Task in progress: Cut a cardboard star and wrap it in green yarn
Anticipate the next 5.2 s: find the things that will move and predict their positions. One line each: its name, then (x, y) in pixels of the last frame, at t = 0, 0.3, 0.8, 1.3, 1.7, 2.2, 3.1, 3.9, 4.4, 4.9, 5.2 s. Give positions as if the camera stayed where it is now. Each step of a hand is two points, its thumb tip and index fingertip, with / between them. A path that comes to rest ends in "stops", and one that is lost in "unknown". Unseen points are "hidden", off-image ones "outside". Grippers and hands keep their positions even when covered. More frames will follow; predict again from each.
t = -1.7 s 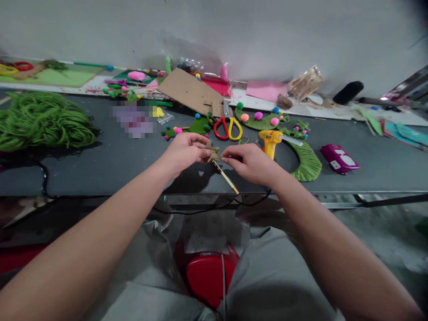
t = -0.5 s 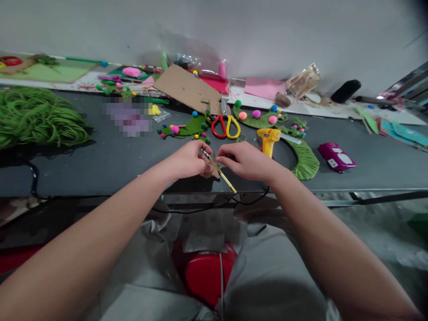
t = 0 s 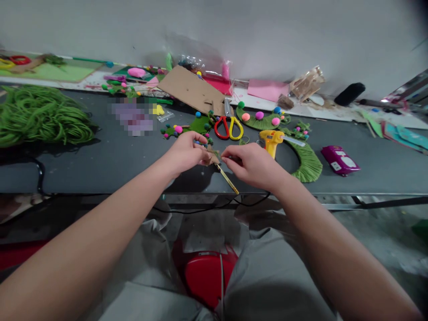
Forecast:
small cardboard star: (213, 157) (212, 151) (217, 175) (213, 167) (215, 155) (217, 176) (211, 160) (212, 182) (211, 181) (209, 158) (208, 154)
strand of green yarn: (221, 158) (221, 155) (223, 167) (222, 163) (224, 158) (223, 170) (220, 163) (219, 175) (219, 173) (218, 159) (218, 159)
left hand: (210, 158)/(206, 143) (211, 152)/(205, 138) (217, 174)/(217, 159) (210, 168)/(210, 152) (214, 155)/(206, 141) (217, 176)/(213, 161) (208, 161)/(203, 147) (209, 183)/(211, 167) (209, 180)/(211, 166) (209, 158)/(200, 142) (207, 155)/(198, 141)
right hand: (226, 161)/(222, 164) (227, 160)/(224, 163) (225, 165)/(222, 169) (227, 165)/(226, 171) (230, 163)/(228, 170) (227, 171)/(222, 173) (228, 170)/(223, 176) (224, 174)/(221, 179) (224, 170)/(227, 179) (225, 167)/(226, 178) (225, 167)/(225, 178)

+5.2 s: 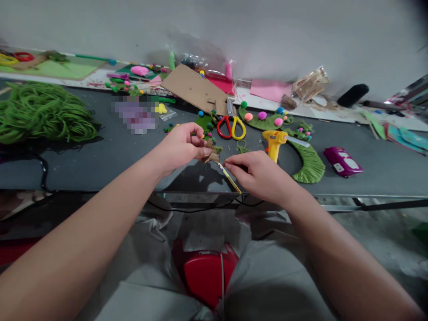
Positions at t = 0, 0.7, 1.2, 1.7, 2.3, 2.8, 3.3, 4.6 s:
small cardboard star: (211, 153) (214, 184) (214, 179) (210, 158) (212, 149) (213, 151) (216, 183) (213, 147)
strand of green yarn: (221, 158) (221, 178) (220, 172) (220, 159) (223, 158) (226, 157) (225, 170) (222, 157)
left hand: (211, 154)/(202, 139) (213, 186)/(212, 168) (207, 177)/(213, 159) (209, 158)/(201, 138) (211, 150)/(198, 132) (213, 154)/(200, 134) (214, 184)/(215, 166) (213, 149)/(198, 132)
right hand: (229, 166)/(228, 177) (227, 178)/(222, 185) (228, 172)/(229, 179) (229, 170)/(230, 177) (230, 171)/(235, 180) (230, 167)/(229, 174) (229, 165)/(228, 172) (230, 173)/(227, 183)

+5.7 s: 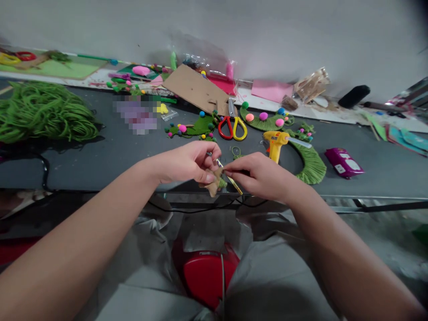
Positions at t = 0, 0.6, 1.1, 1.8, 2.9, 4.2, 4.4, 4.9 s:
small cardboard star: (215, 182) (218, 176) (219, 161) (220, 173) (221, 176) (221, 182) (222, 182) (221, 173)
strand of green yarn: (223, 176) (225, 172) (226, 164) (225, 169) (226, 171) (228, 176) (227, 175) (227, 170)
left hand: (215, 185)/(212, 161) (212, 176)/(213, 160) (219, 160)/(206, 142) (217, 171)/(216, 159) (219, 176)/(217, 163) (220, 178)/(220, 167) (217, 181)/(222, 171) (218, 170)/(219, 160)
right hand: (232, 175)/(227, 182) (230, 177)/(232, 186) (231, 173)/(232, 183) (229, 169)/(230, 178) (230, 169)/(230, 174) (230, 174)/(228, 178) (232, 173)/(231, 178) (230, 172)/(236, 181)

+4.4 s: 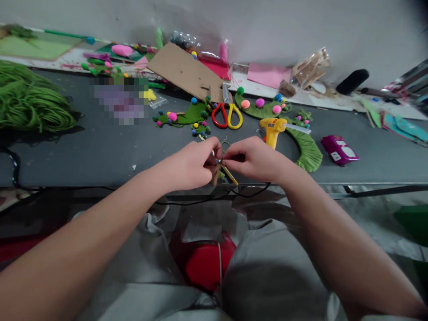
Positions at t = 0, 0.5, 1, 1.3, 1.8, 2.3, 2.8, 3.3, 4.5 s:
small cardboard star: (217, 173) (215, 163) (212, 148) (218, 165) (215, 172) (212, 163) (214, 150) (219, 174) (216, 149)
strand of green yarn: (222, 166) (221, 161) (222, 153) (225, 161) (221, 167) (218, 164) (221, 157) (226, 170) (224, 155)
left hand: (211, 172)/(216, 162) (212, 161)/(212, 150) (214, 146)/(206, 131) (220, 160)/(214, 146) (213, 170)/(215, 159) (210, 159)/(209, 149) (213, 147)/(205, 134) (218, 170)/(216, 158) (211, 145)/(205, 132)
right hand: (227, 164)/(226, 169) (224, 162)/(231, 171) (227, 165)/(229, 175) (228, 163)/(228, 173) (225, 164)/(227, 171) (223, 165)/(230, 177) (226, 169)/(236, 181) (228, 167)/(227, 172) (230, 165)/(229, 175)

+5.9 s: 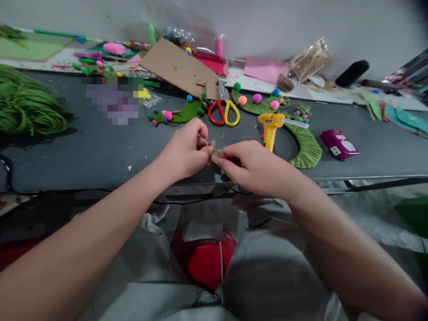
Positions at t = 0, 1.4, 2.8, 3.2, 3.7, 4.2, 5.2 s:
small cardboard star: (215, 153) (207, 141) (212, 148) (207, 144) (211, 169) (215, 167) (199, 121)
strand of green yarn: (219, 156) (217, 150) (219, 149) (216, 147) (228, 170) (225, 170) (225, 150)
left hand: (211, 153)/(206, 140) (205, 136)/(192, 123) (211, 145)/(196, 131) (207, 141)/(191, 128) (217, 164)/(201, 147) (216, 162)/(213, 149) (187, 134)/(201, 129)
right hand: (222, 162)/(232, 173) (225, 164)/(230, 174) (229, 162)/(227, 168) (228, 164)/(225, 170) (221, 162)/(224, 170) (214, 155)/(223, 164) (217, 127)/(212, 127)

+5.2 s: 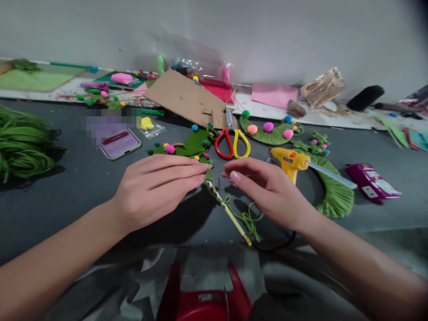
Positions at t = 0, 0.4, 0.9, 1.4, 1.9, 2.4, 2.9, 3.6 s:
small cardboard star: (207, 169) (208, 145) (205, 153) (206, 158) (203, 168) (200, 159) (199, 157) (199, 156)
strand of green yarn: (242, 212) (228, 190) (224, 186) (223, 185) (218, 182) (210, 162) stops
left hand: (191, 183)/(210, 183) (202, 157)/(213, 159) (198, 161)/(209, 162) (200, 162)/(213, 142) (207, 170)/(215, 154) (204, 161)/(208, 156) (202, 157)/(202, 151) (197, 156)/(200, 143)
right hand: (230, 176)/(223, 173) (219, 146)/(213, 144) (213, 159)/(211, 147) (214, 161)/(209, 150) (208, 167)/(200, 157) (204, 168)/(209, 162) (213, 161)/(216, 166) (212, 165)/(217, 172)

